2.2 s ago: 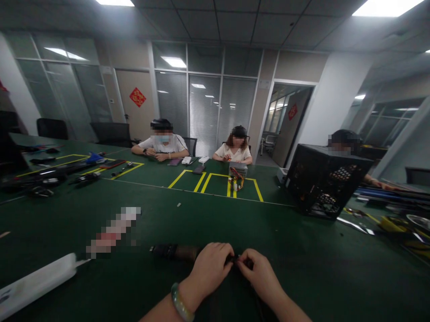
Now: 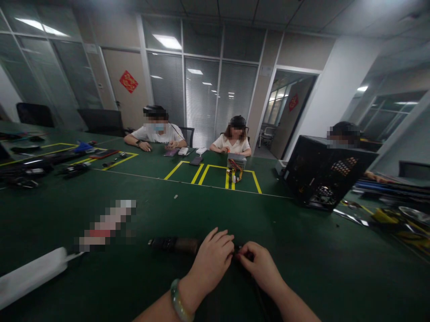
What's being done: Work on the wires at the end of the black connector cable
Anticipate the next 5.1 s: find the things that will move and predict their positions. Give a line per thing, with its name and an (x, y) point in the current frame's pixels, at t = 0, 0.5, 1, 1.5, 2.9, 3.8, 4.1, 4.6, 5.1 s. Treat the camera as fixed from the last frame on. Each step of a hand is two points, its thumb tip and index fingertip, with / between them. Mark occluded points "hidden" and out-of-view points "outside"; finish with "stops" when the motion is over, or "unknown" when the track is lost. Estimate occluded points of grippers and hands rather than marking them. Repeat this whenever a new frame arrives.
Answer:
left hand: (230, 254)/(234, 254) (229, 255)/(232, 252) (230, 255)/(232, 251) (230, 255)/(232, 252) (234, 260)/(235, 258) (232, 262)/(234, 257) (231, 260)/(234, 258) (230, 257)/(232, 254) (230, 256)/(233, 251)

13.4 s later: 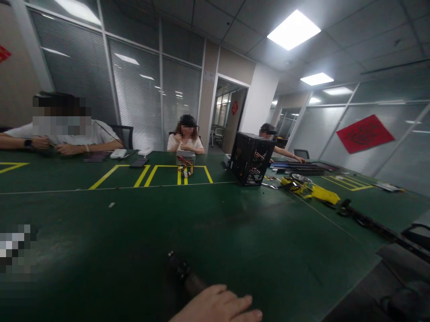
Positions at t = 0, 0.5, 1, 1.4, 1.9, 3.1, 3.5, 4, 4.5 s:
black cylindrical connector with cable: (196, 286) (182, 280) (164, 266) (136, 256) (136, 254) (139, 251) (141, 251) (143, 250) (146, 249)
left hand: outside/(265, 316) (229, 305)/(236, 280) (208, 279)/(214, 264) (185, 242)/(189, 231) (182, 243)/(185, 233) (186, 241)/(187, 233) (188, 241)/(188, 236) (187, 242)/(187, 237) (190, 243)/(192, 239)

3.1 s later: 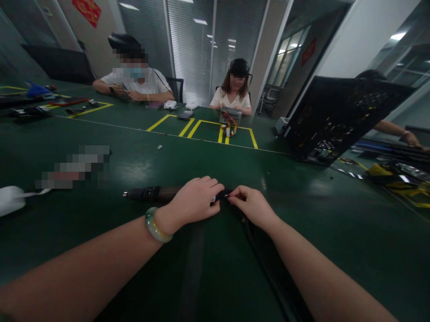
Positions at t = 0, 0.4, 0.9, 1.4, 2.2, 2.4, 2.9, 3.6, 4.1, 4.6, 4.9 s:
black cylindrical connector with cable: (173, 194) (175, 195) (176, 195) (180, 195) (183, 195) (182, 195) stops
left hand: (220, 202)/(222, 194) (222, 203)/(223, 197) (221, 203)/(222, 198) (224, 206)/(226, 203) (227, 203)/(227, 202) (225, 203)/(226, 202) (223, 203)/(222, 199) (223, 202)/(222, 199) (221, 202)/(222, 196) (222, 204)/(222, 200) (221, 203)/(222, 200)
right hand: (231, 199)/(231, 200) (229, 203)/(230, 205) (228, 204)/(229, 206) (228, 204)/(229, 200) (232, 207)/(233, 207) (230, 205)/(229, 207) (229, 203)/(227, 206) (228, 204)/(228, 208) stops

